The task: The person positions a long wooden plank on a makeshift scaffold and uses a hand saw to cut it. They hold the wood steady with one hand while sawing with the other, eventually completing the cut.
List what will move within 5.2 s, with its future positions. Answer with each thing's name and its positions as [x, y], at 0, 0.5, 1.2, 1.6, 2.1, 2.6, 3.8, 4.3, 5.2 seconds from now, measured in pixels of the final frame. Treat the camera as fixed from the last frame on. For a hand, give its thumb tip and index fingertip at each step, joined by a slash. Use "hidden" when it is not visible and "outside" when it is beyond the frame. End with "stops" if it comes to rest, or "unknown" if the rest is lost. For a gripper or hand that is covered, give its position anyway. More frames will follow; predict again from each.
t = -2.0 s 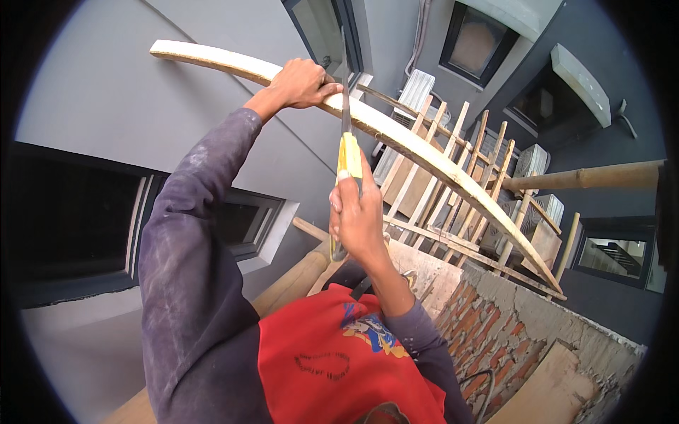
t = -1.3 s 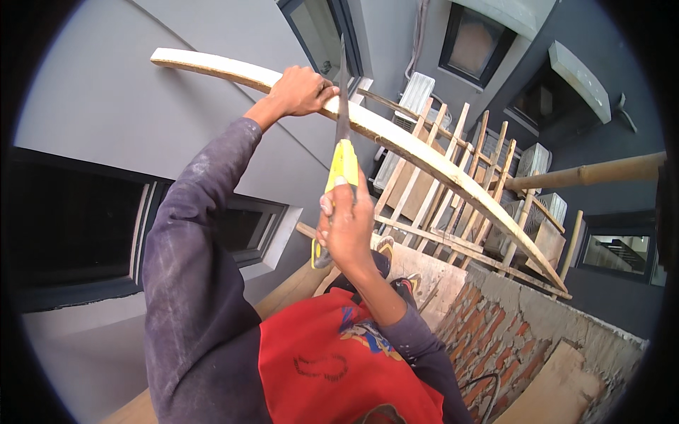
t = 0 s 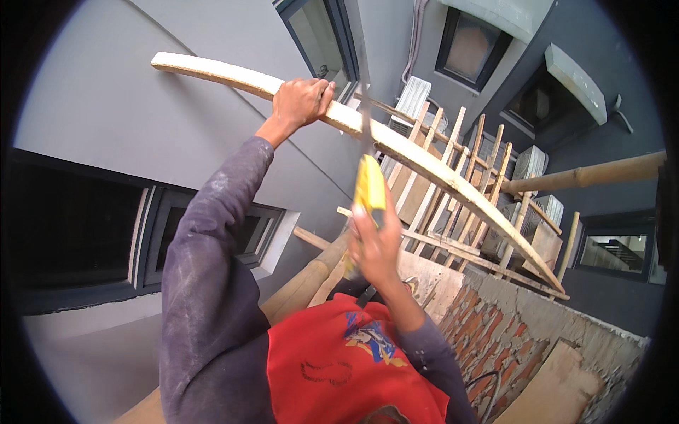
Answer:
long pale wooden plank: [408, 152] [397, 180] [397, 180] [397, 180] hidden hidden [404, 152] [400, 153] [391, 145]
yellow-handled hand saw: [368, 161] [467, 314] [434, 319] [427, 313] [419, 317] [416, 314] hidden hidden hidden
left hand: [331, 83]/[320, 91] [387, 274]/[385, 268] [369, 306]/[364, 285] [371, 311]/[363, 282] [361, 313]/[357, 283] [367, 307]/[366, 282] [344, 118]/[325, 125] [353, 121]/[321, 124] [378, 122]/[362, 125]
right hand: [356, 208]/[384, 173] [447, 345]/[471, 326] [419, 343]/[432, 334] [413, 335]/[425, 328] [408, 339]/[416, 331] [402, 335]/[409, 329] [474, 280]/[477, 276] [487, 278]/[488, 275] [507, 213]/[493, 211]

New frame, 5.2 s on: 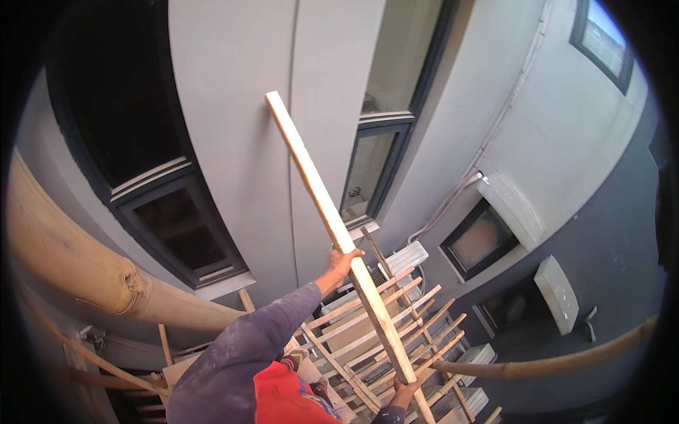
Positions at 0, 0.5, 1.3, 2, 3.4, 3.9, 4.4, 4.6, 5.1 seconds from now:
long pale wooden plank: [361, 278] [414, 271] [347, 293] [351, 371] [320, 335] [313, 351] [324, 408] [347, 419] outside
left hand: [362, 253]/[351, 249] [423, 263]/[411, 240] [311, 270]/[306, 243] [191, 235]/[211, 225] [390, 395]/[376, 371] [328, 399]/[342, 380] [170, 415]/[170, 300] [146, 395]/[162, 298] [104, 374]/[114, 297]
right hand: [425, 379]/[413, 373] [459, 402]/[453, 390] outside/[423, 412] [444, 402]/[432, 391] [459, 414]/[450, 407] outside/[458, 418] outside/[444, 423] outside outside

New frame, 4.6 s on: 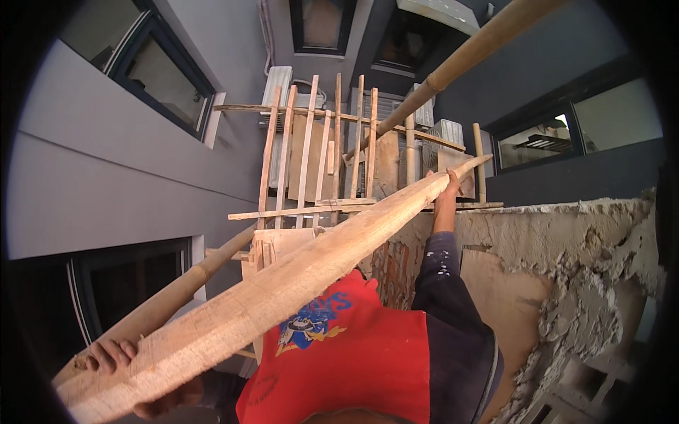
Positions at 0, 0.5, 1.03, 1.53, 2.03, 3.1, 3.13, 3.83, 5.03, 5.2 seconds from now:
long pale wooden plank: [345, 244] [347, 274] [351, 273] [323, 284] [338, 275] [333, 257] [332, 259] [304, 279] [279, 268] [284, 264]
left hand: [140, 420]/[86, 352] outside/[95, 389] outside/[120, 406] [185, 402]/[166, 387] [192, 389]/[187, 378] [210, 394]/[210, 389] [211, 393]/[211, 390] [233, 350]/[237, 350] [222, 310]/[223, 309] [219, 312]/[219, 312]
right hand: [448, 169]/[440, 172] [455, 176]/[445, 174] [451, 173]/[440, 170] [412, 189]/[408, 193] [389, 215]/[386, 217] [358, 221]/[356, 222] [357, 223]/[356, 224] [343, 238]/[352, 239] [320, 232]/[323, 228] [323, 228]/[323, 225]

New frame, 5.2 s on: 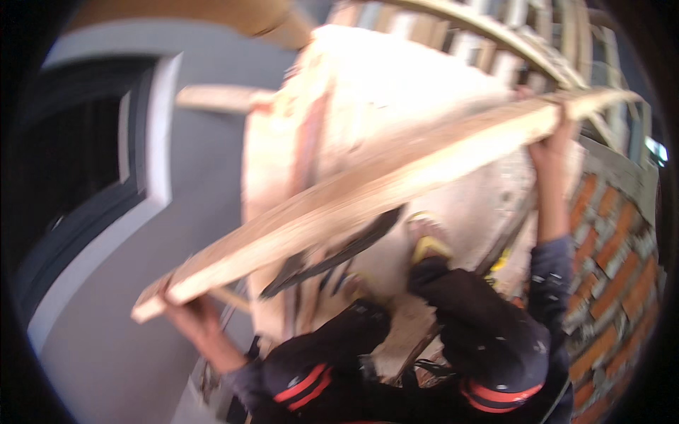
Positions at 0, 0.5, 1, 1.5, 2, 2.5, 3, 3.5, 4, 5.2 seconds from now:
long pale wooden plank: [435, 159] [478, 143] [480, 171] [396, 198] [465, 178] [468, 186] [440, 199] [388, 224] [388, 231] [377, 254]
looped bundle of black wire: [339, 249] [339, 249] [339, 249] [339, 249] [339, 249] [339, 249] [339, 249] [339, 249] [339, 249] [332, 197]
left hand: [159, 285]/[166, 274] [162, 290]/[167, 268] [182, 309]/[191, 282] [219, 317]/[178, 307] [244, 301]/[227, 298] [297, 309]/[280, 299] [307, 301]/[295, 287] [305, 283]/[289, 269] [308, 288]/[292, 277] [323, 297]/[292, 281]
right hand: [559, 95]/[535, 89] [547, 89]/[532, 88] [553, 101]/[532, 99] [553, 93]/[539, 84] [546, 95]/[533, 95] [538, 102]/[528, 101] [545, 103]/[540, 107] [532, 124]/[541, 119] [388, 169]/[365, 124] [447, 128]/[425, 90]

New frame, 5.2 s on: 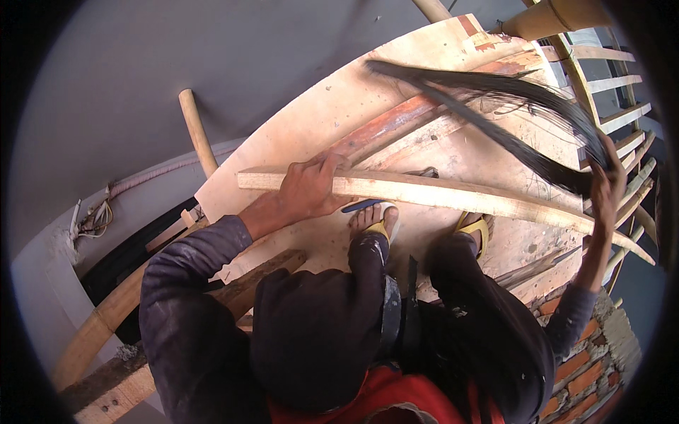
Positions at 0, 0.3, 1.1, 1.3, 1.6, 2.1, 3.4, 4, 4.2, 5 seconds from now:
long pale wooden plank: [467, 197] [469, 197] [485, 199] [484, 198] [477, 197] [491, 203] [533, 214] [540, 224] [544, 224] [492, 247]
yellow-handled hand saw: [503, 290] [503, 290] [503, 290] [503, 290] [503, 290] [503, 290] [527, 291] [551, 283] stops
looped bundle of black wire: [509, 117] [599, 159] [577, 353] [604, 309] [540, 149] [462, 103] stops
left hand: [353, 198]/[343, 153] [354, 200]/[346, 160] [350, 195]/[344, 173] [352, 194]/[345, 171] [347, 195]/[339, 172] [338, 194]/[345, 170] [315, 212]/[331, 176] [314, 235]/[345, 197] [346, 239]/[369, 201] [427, 281]/[439, 247]
right hand: [593, 161]/[596, 135] [630, 262]/[630, 252] [551, 393]/[552, 390] [585, 358]/[591, 352] [617, 192]/[621, 176] [521, 97]/[521, 93] [513, 290]/[521, 289] [560, 210]/[552, 209] [568, 214]/[562, 210] [587, 236]/[577, 226]

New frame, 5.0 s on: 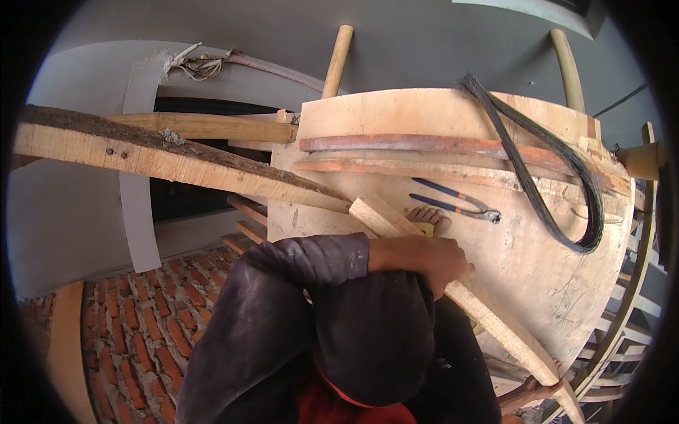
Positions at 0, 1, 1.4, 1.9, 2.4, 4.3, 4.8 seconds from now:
long pale wooden plank: [493, 316] [527, 299] [538, 283] [553, 290] [534, 297] [535, 307] [535, 307]
dark weathered wooden stick: [504, 370] [504, 370] [504, 370] [451, 351] [456, 369] hidden [595, 150]
left hand: [431, 291]/[459, 274] [400, 196]/[431, 172] [410, 197]/[455, 171] [431, 204]/[483, 182] [436, 228]/[482, 195] unknown
right hand: [564, 377]/[563, 363] [528, 363]/[530, 353] [411, 349]/[424, 357] [414, 327]/[415, 336] [405, 346]/[411, 352] unknown

